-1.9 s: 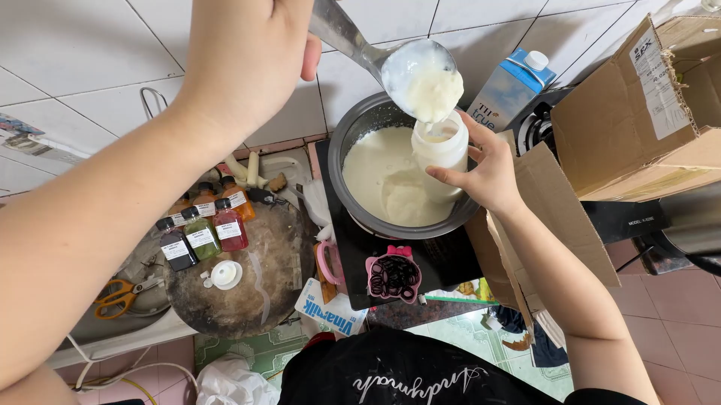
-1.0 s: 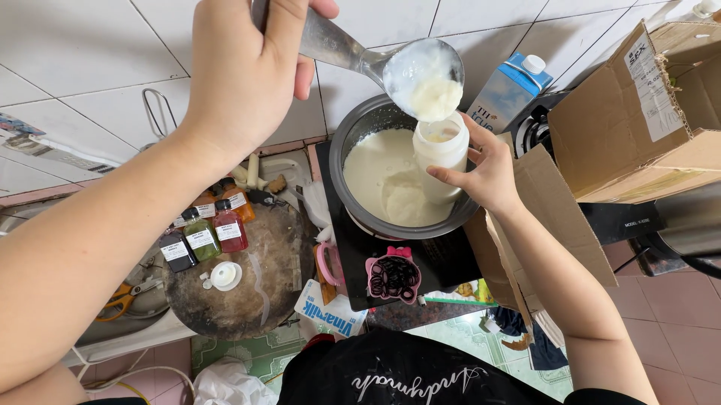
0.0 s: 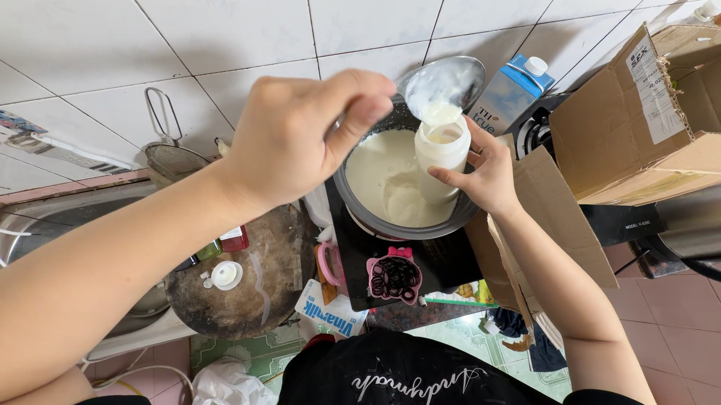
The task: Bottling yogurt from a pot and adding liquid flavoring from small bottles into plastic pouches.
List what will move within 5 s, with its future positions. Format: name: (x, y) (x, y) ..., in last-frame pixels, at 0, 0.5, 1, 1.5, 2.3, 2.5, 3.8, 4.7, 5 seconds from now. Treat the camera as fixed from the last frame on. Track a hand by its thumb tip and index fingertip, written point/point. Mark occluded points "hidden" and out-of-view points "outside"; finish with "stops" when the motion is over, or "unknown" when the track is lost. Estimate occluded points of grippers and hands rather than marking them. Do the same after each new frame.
metal ladle: (410, 89) (425, 118) (422, 133) (367, 106) (349, 164) (347, 134) (366, 152) (381, 148) (395, 184)
translucent white plastic bottle: (442, 158) (443, 157) (444, 159) (447, 151) (449, 149) (450, 151) (512, 128) (511, 126) (526, 137)
left hand: (381, 111)/(378, 100) (409, 230)/(406, 174) (395, 241)/(399, 194) (259, 78)/(300, 97) (263, 111)/(292, 137) (227, 83)/(267, 111) (270, 101)/(306, 131) (347, 140)/(355, 138) (381, 228)/(386, 200)
right hand: (431, 171)/(455, 113) (433, 172)/(451, 119) (439, 166)/(450, 126) (440, 162)/(456, 118) (439, 161)/(457, 115) (440, 166)/(460, 117) (540, 147)/(524, 63) (526, 142)/(538, 96) (538, 165)/(556, 115)

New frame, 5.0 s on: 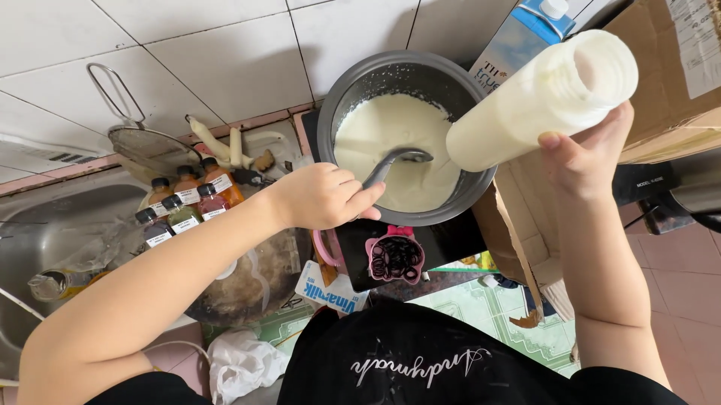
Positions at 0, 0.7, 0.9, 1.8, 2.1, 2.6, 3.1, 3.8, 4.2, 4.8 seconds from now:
metal ladle: (386, 164) (379, 184) (375, 173) (318, 97) (293, 45) (328, 23) (344, 19) (346, 17) (345, 7) outside
translucent white plastic bottle: (536, 101) (518, 107) (521, 105) (490, 102) (462, 109) (428, 124) stops
left hand: (375, 214)/(378, 183) (353, 186)/(360, 179) (331, 142)/(348, 157) (168, 10)/(235, 64) outside outside outside/(199, 14) outside/(205, 6) outside/(202, 1) outside
right hand: (552, 136)/(572, 71) (524, 137)/(546, 69) (524, 136)/(545, 75) (481, 128)/(503, 67) (450, 130)/(479, 56) (416, 138)/(436, 69) (418, 141)/(436, 74) stops

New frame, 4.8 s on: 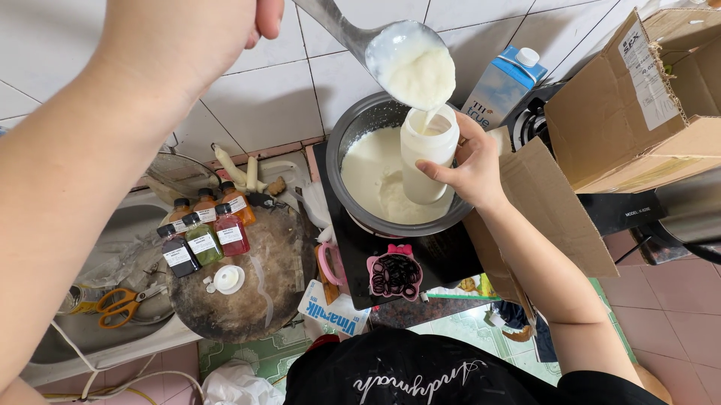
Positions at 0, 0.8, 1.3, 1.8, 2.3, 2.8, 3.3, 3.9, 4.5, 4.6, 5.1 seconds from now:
metal ladle: (359, 42) (364, 38) (370, 38) (374, 38) (372, 37) (388, 45) (418, 71) (403, 112) (396, 102) (380, 94) (353, 146)
translucent white plastic bottle: (428, 154) (429, 154) (430, 153) (429, 152) (428, 151) (430, 151) (433, 150) (434, 150) (435, 151) (433, 153) (462, 142)
left hand: outside/(263, 37) outside/(276, 43) outside/(281, 51) outside/(299, 38) outside/(303, 43) outside/(342, 39) (409, 103)/(393, 90) (380, 219)/(379, 164) (374, 199)/(376, 151) (299, 85)/(331, 98) (313, 131)/(323, 137)
right hand: (421, 165)/(433, 112) (421, 165)/(434, 113) (421, 163)/(434, 113) (422, 162)/(436, 111) (421, 160)/(433, 112) (424, 159)/(437, 112) (427, 158)/(439, 110) (429, 157)/(441, 113) (430, 157)/(442, 112) (427, 160)/(440, 116) (456, 158)/(471, 110)

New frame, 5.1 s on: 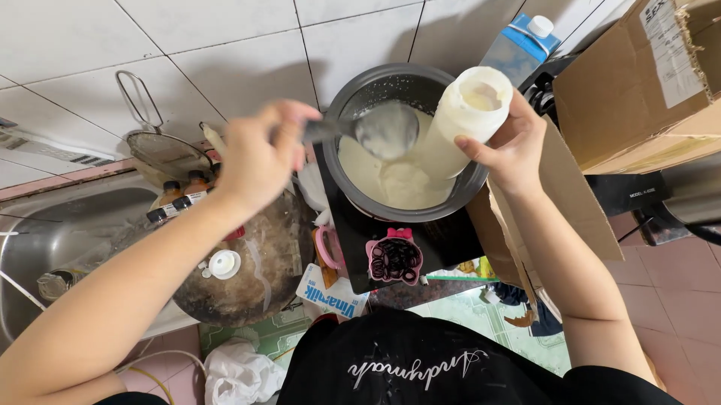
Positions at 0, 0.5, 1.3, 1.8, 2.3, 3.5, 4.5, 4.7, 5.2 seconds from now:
metal ladle: (349, 128) (381, 175) (368, 171) (317, 92) (344, 45) (365, 8) outside outside (385, 5)
translucent white plastic bottle: (465, 121) (474, 121) (476, 114) (458, 118) (436, 128) (431, 131) stops
left hand: (305, 112)/(316, 118) (372, 217)/(372, 193) (298, 112)/(320, 141) (173, 8)/(232, 59) outside outside/(275, 22) outside/(287, 34) outside/(300, 24) outside
right hand: (460, 138)/(475, 86) (472, 138)/(490, 90) (469, 130)/(489, 77) (449, 129)/(466, 79) (425, 138)/(438, 83) stops

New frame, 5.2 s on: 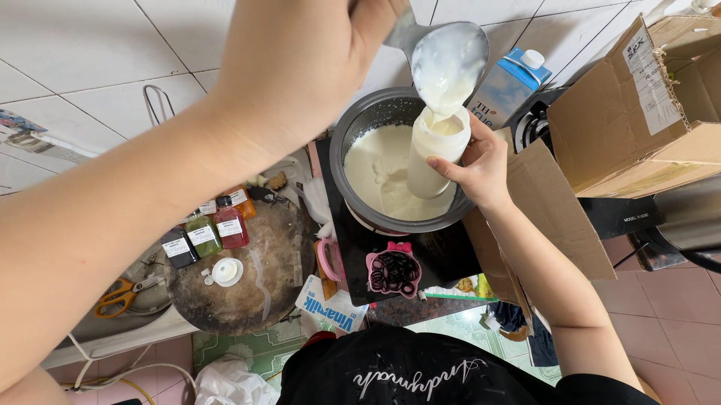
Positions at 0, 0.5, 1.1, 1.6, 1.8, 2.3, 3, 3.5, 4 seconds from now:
metal ladle: (409, 37) (454, 70) (421, 100) (335, 113) (364, 157) (380, 199) (359, 162) (335, 76) (378, 47)
translucent white plastic bottle: (437, 151) (440, 151) (442, 150) (456, 143) (463, 139) (470, 135) (473, 130) (457, 135) (445, 146)
left hand: outside/(365, 16) (452, 101)/(422, 86) (421, 188)/(420, 136) (251, 69)/(280, 94) (347, 159)/(346, 158) (368, 226)/(368, 209) (288, 98)/(313, 132) outside/(243, 22) outside/(276, 5)
right hand: (429, 160)/(442, 110) (434, 158)/(446, 110) (437, 154)/(447, 113) (453, 153)/(467, 108) (460, 151)/(476, 105) (468, 146)/(484, 103) (470, 137)/(488, 97) (449, 146)/(469, 97) (436, 156)/(453, 104)

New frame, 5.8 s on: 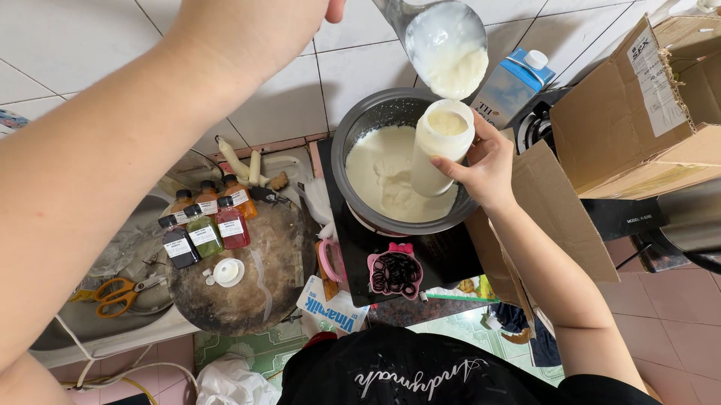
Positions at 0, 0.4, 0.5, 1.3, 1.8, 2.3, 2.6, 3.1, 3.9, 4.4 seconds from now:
metal ladle: hidden (406, 22) (405, 25) (408, 26) (419, 41) (462, 83) (449, 109) (414, 91) (384, 187) (397, 208)
translucent white plastic bottle: (442, 147) (444, 148) (444, 148) (443, 149) (444, 148) (443, 158) (461, 141) (448, 148) (505, 133) (538, 148)
right hand: (433, 160)/(448, 110) (435, 158)/(450, 108) (435, 158)/(451, 107) (434, 157)/(451, 106) (436, 156)/(452, 107) (439, 158)/(452, 115) (443, 153)/(456, 116) (443, 152)/(459, 108) (511, 144)/(534, 98) (555, 169)/(583, 122)

